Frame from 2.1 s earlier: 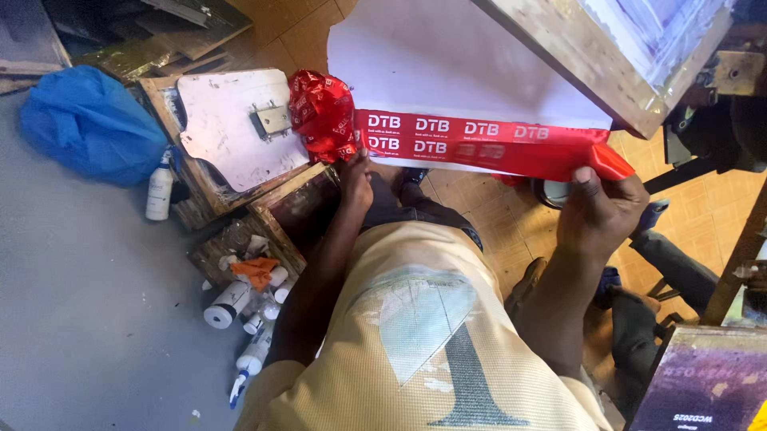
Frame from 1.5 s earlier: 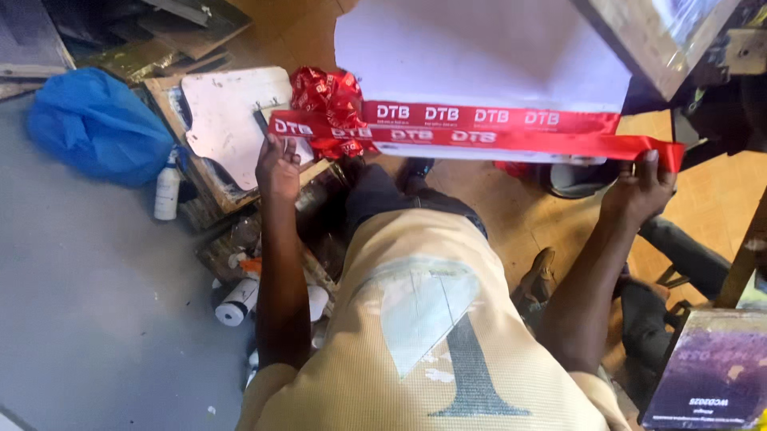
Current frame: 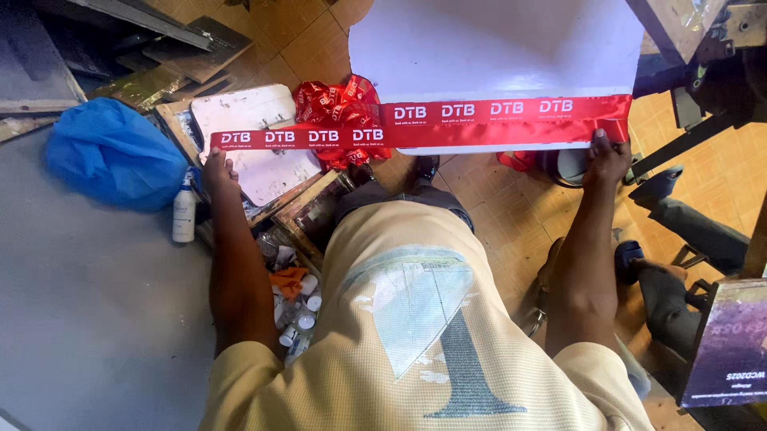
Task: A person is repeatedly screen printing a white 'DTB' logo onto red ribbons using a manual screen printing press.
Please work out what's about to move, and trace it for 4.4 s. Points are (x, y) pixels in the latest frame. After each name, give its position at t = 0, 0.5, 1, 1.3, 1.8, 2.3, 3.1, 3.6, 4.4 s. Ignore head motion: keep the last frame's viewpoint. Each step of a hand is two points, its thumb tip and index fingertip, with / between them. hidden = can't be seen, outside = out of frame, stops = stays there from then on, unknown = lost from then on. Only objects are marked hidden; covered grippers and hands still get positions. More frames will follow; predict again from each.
red satin ribbon: (419, 135) (418, 137) (416, 137) (418, 138) (418, 137) (432, 138) (491, 138) stops
left hand: (218, 149)/(219, 148) (218, 154)/(214, 149) (210, 148)/(217, 150) (221, 152)/(218, 150) (216, 149)/(216, 151) (247, 141)/(232, 140) (366, 138)/(370, 141) (356, 108)/(384, 128) (386, 131)/(383, 136)
right hand: (599, 128)/(606, 133) (600, 130)/(606, 135) (600, 129)/(605, 128) (601, 129)/(606, 131) (598, 124)/(607, 140) (604, 132)/(619, 152) (626, 123)/(626, 121) (636, 100)/(604, 112) (628, 115)/(634, 122)

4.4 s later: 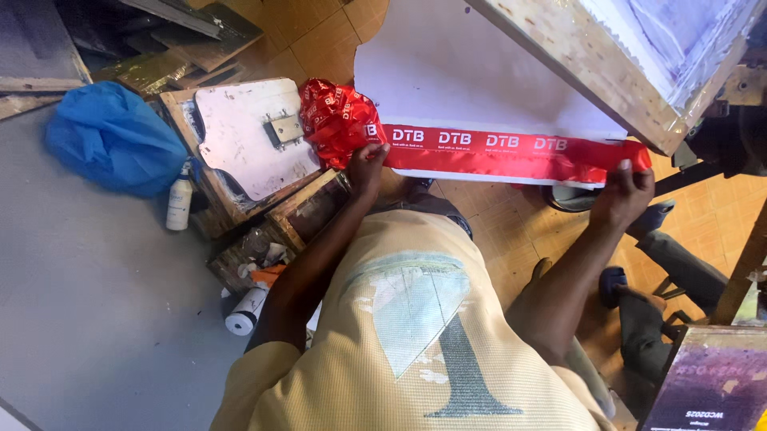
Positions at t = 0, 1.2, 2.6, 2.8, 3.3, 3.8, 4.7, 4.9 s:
red satin ribbon: (497, 142) (431, 142) (416, 136) (418, 137) (421, 137) (435, 137) (481, 144) (481, 144)
left hand: (387, 146)/(384, 149) (229, 134)/(236, 133) (213, 129)/(215, 129) (212, 123)/(213, 128) (219, 128)/(220, 131) (265, 125)/(244, 130) (414, 165)/(412, 135) (417, 164)/(408, 135)
right hand: (624, 159)/(629, 167) (620, 146)/(628, 152) (604, 148)/(612, 154) (603, 148)/(611, 153) (605, 145)/(613, 154) (601, 144)/(612, 170) (499, 150)/(504, 144) (494, 154)/(504, 140)

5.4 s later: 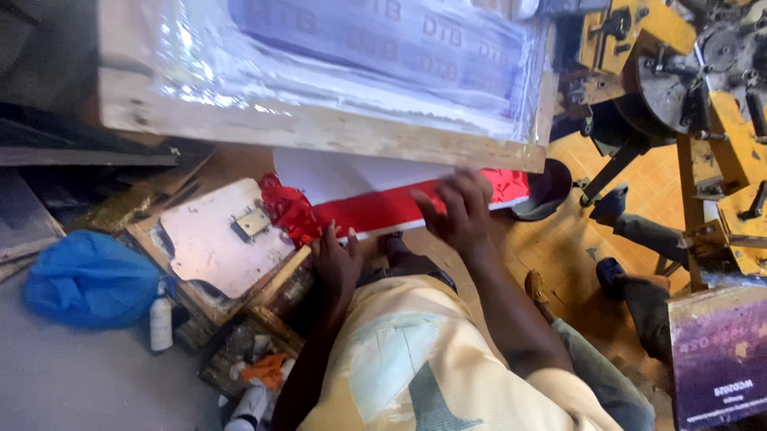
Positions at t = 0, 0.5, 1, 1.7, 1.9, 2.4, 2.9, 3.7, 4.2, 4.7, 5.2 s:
wooden screen printing frame: (348, 60) (352, 89) (375, 141) (381, 154) (382, 150) (387, 147) (385, 160) (379, 160) (397, 167) stops
dark squeegee: (557, 6) (557, 6) (557, 6) (492, 109) (481, 139) (425, 187) (430, 182) (488, 183) (331, 219) (454, 178) (438, 184)
left hand: (351, 232)/(334, 221) (315, 241)/(329, 243) (249, 290)/(256, 287) (281, 266)/(291, 272) (287, 248)/(293, 249) (309, 248)/(303, 244) (297, 241)/(306, 243) (293, 242)/(301, 243) (307, 242)/(304, 237) (299, 242)/(302, 238) (296, 242)/(289, 230)
right hand: (414, 195)/(433, 188) (445, 177)/(445, 178) (477, 262)/(477, 251) (492, 116)/(503, 99) (488, 141)/(483, 129) (435, 203)/(434, 183) (452, 187)/(456, 179) (496, 188)/(504, 182) (358, 233)/(361, 217) (469, 185)/(471, 178) (451, 195)/(457, 192)

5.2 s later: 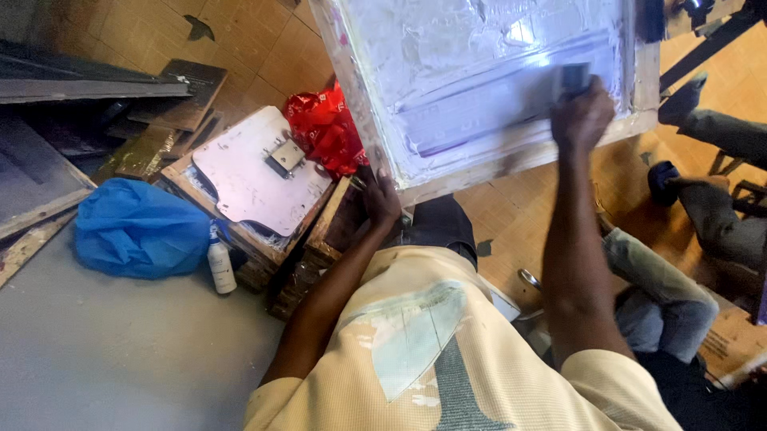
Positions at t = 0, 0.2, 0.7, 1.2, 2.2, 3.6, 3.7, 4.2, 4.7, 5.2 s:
red satin ribbon: hidden hidden hidden hidden (494, 126) (494, 126) (494, 126) (516, 106) (507, 115) (528, 111)
wooden screen printing frame: (491, 66) (489, 63) (490, 57) (491, 41) (601, 102) outside stops
dark squeegee: (572, 81) (484, 109) (412, 126) outside hidden hidden hidden hidden hidden hidden
left hand: (382, 171)/(366, 159) (383, 173)/(379, 165) (387, 174)/(383, 175) (382, 172)/(384, 177) (446, 212)/(442, 210) (415, 166)/(409, 167) (414, 164)/(407, 167) (405, 150)/(403, 152) (412, 142)/(412, 138) (331, 161)/(332, 151)
right hand: (569, 96)/(576, 92) (486, 126)/(495, 114) (418, 132)/(424, 125) outside (504, 319)/(487, 340) (629, 87)/(633, 96) (636, 71)/(633, 83) (660, 59)/(660, 73) (609, 80)/(618, 78) (734, 59)/(735, 65)

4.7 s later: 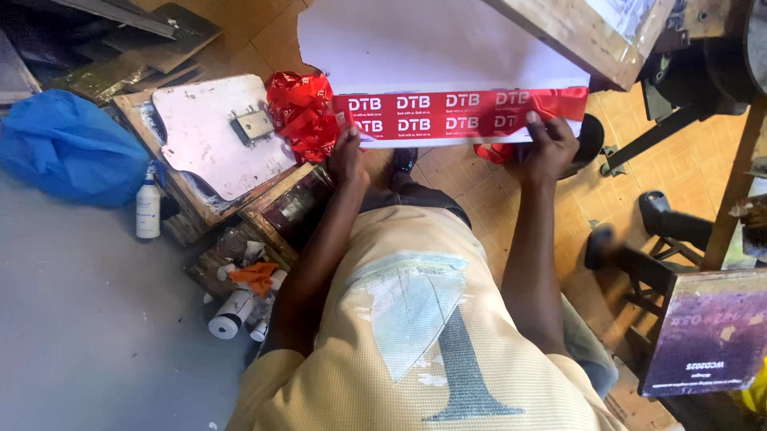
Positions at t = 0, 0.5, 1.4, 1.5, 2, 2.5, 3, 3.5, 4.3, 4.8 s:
red satin ribbon: (443, 126) (448, 118) (396, 128) (394, 128) (392, 130) (393, 131) (396, 134) (393, 130) (422, 139) (465, 130)
left hand: (354, 128)/(357, 125) (254, 112)/(261, 106) (187, 150)/(196, 149) (183, 149)/(194, 150) (188, 152)/(192, 150) (184, 153)/(195, 153) (190, 153)/(196, 155) (192, 149)/(199, 150) (291, 136)/(284, 123) (352, 151)/(351, 140)
right hand: (533, 116)/(542, 117) (631, 121)/(632, 127) (581, 119)/(587, 126) (579, 118)/(585, 122) (577, 120)/(584, 129) (581, 120)/(586, 131) (577, 116)/(583, 131) (577, 116)/(585, 117) (503, 138)/(512, 133) (577, 134)/(579, 136)

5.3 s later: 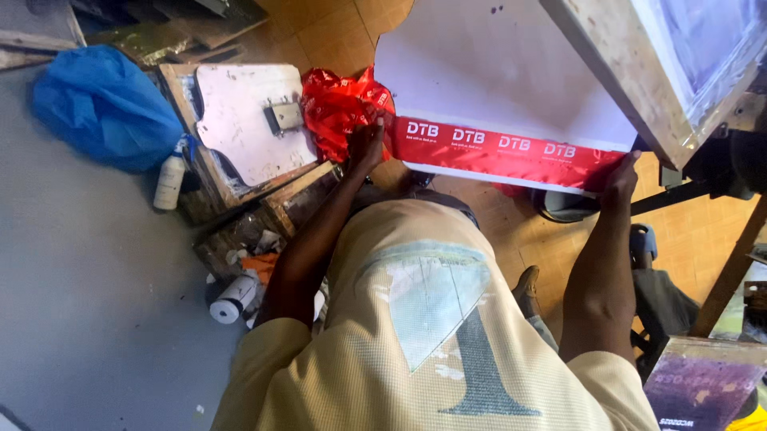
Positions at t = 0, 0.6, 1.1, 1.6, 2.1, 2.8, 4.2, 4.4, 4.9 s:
red satin ribbon: (501, 142) (504, 141) (511, 136) (516, 129) (528, 117) (515, 143) (424, 107) stops
left hand: (378, 117)/(377, 134) (381, 123)/(380, 128) (380, 125)/(388, 124) (390, 128)/(388, 126) (398, 112)/(398, 117) (350, 117)/(346, 116) (208, 83)/(218, 85) (213, 86)/(217, 92) (216, 94)/(223, 95)
right hand: (640, 150)/(620, 165) (642, 148)/(620, 156) (622, 149)/(600, 151) (633, 173)/(642, 176) (641, 173)/(638, 189) (663, 210)/(662, 202) (612, 152)/(615, 173) stops

